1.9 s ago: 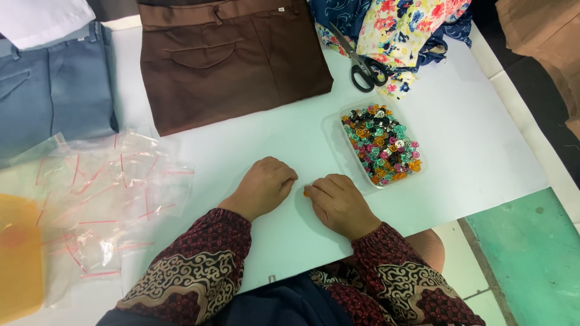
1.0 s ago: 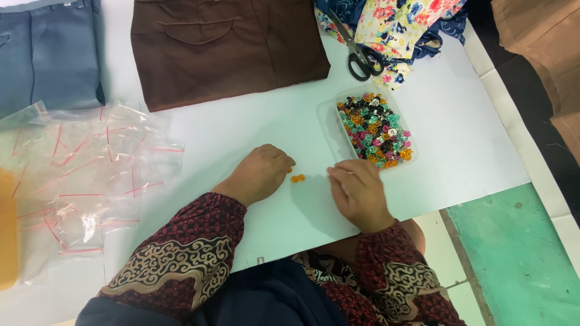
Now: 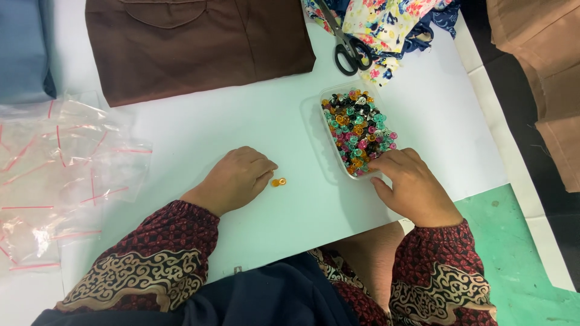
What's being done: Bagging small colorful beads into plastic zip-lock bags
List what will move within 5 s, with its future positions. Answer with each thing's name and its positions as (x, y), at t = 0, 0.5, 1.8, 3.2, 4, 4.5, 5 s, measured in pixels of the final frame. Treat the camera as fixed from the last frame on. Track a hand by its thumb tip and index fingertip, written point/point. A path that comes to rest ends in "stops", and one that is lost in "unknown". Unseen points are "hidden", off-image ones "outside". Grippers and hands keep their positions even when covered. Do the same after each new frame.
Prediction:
left hand: (269, 174)/(271, 169) (270, 174)/(271, 168) (269, 170)/(273, 167) (259, 199)/(258, 191) (259, 189)/(258, 179) (325, 144)/(325, 139) (338, 119)/(335, 121)
right hand: (375, 179)/(368, 168) (368, 180)/(359, 168) (462, 181)/(462, 175) (277, 189)/(275, 182) (318, 177)/(320, 166) (390, 158)/(397, 148) (389, 157)/(392, 150)

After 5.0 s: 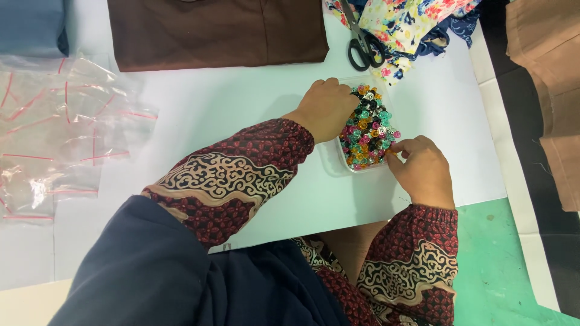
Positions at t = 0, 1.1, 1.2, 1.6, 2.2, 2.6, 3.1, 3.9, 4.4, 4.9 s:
orange bead: hidden (371, 134) (363, 134) (359, 144) (257, 141) (255, 154) stops
orange bead: hidden hidden hidden hidden (357, 150) (318, 152) (274, 154) (275, 159) (271, 163) (271, 162)
left hand: (344, 113)/(341, 114) (369, 139)/(376, 135) (360, 138)/(368, 135) (357, 149)/(361, 145) (254, 145)/(260, 141) (247, 152)/(249, 144) (243, 163)/(251, 152) (247, 165)/(253, 150) (249, 165)/(252, 149) (249, 157)/(253, 143)
right hand: (390, 155)/(394, 149) (396, 154)/(395, 149) (396, 157)/(395, 151) (386, 156)/(393, 155) (351, 148)/(351, 144) (263, 146)/(262, 144) (280, 148)/(264, 140) (278, 158)/(263, 145) (274, 154)/(259, 144) (319, 158)/(309, 154)

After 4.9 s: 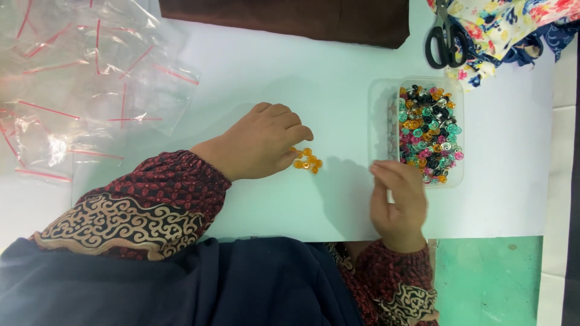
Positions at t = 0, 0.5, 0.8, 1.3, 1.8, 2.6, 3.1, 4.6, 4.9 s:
clear zip-lock bag with red strip: hidden hidden hidden hidden hidden hidden (125, 23) outside outside
left hand: (294, 153)/(300, 137) (391, 133)/(392, 127) (405, 120)/(400, 122) (358, 132)/(352, 133) (284, 148)/(283, 139) (224, 107)/(217, 91) (124, 65)/(111, 56) (308, 13)/outside outside
right hand: (378, 174)/(370, 168) (435, 170)/(440, 159) (425, 166)/(429, 156) (425, 168)/(427, 164) (290, 167)/(289, 161) (263, 151)/(261, 140) (161, 26)/outside outside outside

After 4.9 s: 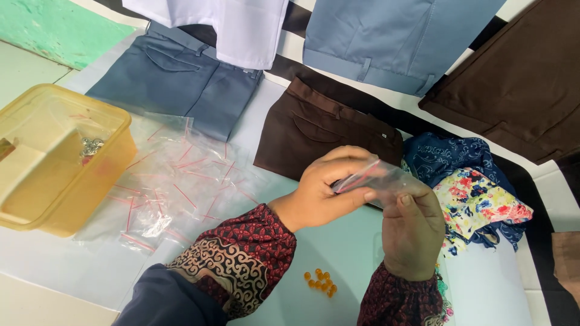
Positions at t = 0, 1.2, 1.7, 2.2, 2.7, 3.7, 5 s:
clear zip-lock bag with red strip: (377, 181) (380, 206) (365, 219) (356, 227) (356, 222) (371, 225) (366, 220)
left hand: (375, 192)/(383, 172) (373, 202)/(358, 204) (353, 231)/(379, 203) (344, 234)/(375, 238) (350, 245)/(382, 229) (371, 255)/(384, 218) (363, 241)/(375, 210)
right hand: (403, 196)/(396, 193) (370, 226)/(381, 204) (377, 227)/(373, 225) (364, 233)/(357, 235) (367, 228)/(365, 227) (415, 280)/(430, 266) (352, 281)/(350, 276)

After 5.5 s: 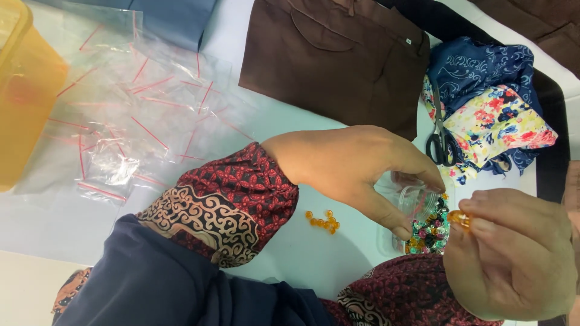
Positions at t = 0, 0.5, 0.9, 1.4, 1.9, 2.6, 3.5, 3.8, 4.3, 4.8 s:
clear zip-lock bag with red strip: (412, 197) (413, 172) (405, 142) (399, 166) (416, 182) (403, 189) (416, 185) (430, 183) (415, 183) (406, 192)
left hand: (408, 237)/(440, 193) (413, 213)/(438, 166) (413, 184)/(424, 133) (396, 208)/(420, 158) (413, 218)/(435, 173) (395, 224)/(413, 182) (413, 232)/(426, 180) (409, 228)/(425, 181) (410, 224)/(428, 178) (395, 223)/(423, 188)
right hand: (458, 219)/(480, 228) (436, 270)/(448, 256) (308, 218)/(312, 207) (420, 202)/(430, 202) (476, 266)/(484, 257) (348, 211)/(357, 202) (413, 228)/(416, 221) (353, 231)/(348, 218) (342, 224)/(337, 217) (449, 217)/(455, 221)

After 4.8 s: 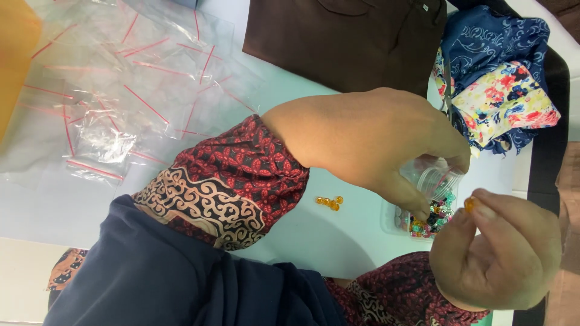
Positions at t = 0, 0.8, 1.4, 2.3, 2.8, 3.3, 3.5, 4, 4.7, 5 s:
clear zip-lock bag with red strip: (433, 179) (471, 140) (429, 167) (458, 152) (428, 167) (425, 175) (461, 126) (443, 191) (429, 175) (440, 134)
orange bead: hidden hidden (333, 203) (333, 203) (333, 203) (333, 203) (333, 203) (377, 209) (493, 225) hidden
orange bead: (335, 207) (335, 207) (335, 207) (335, 207) (364, 202) hidden hidden hidden hidden hidden
left hand: (420, 212)/(452, 175) (469, 192)/(510, 130) (417, 202)/(442, 166) (452, 192)/(483, 145) (419, 195)/(445, 166) (418, 206)/(430, 175) (461, 168)/(489, 131) (435, 234)/(477, 189) (418, 211)/(457, 172) (437, 187)/(464, 149)
right hand: (473, 205)/(480, 209) (347, 206)/(337, 192) (391, 199)/(391, 198) (335, 214)/(342, 201) (361, 207)/(366, 198) (454, 208)/(478, 202) (407, 201)/(418, 192) (328, 209)/(343, 181) (465, 220)/(488, 216) (439, 202)/(457, 196)

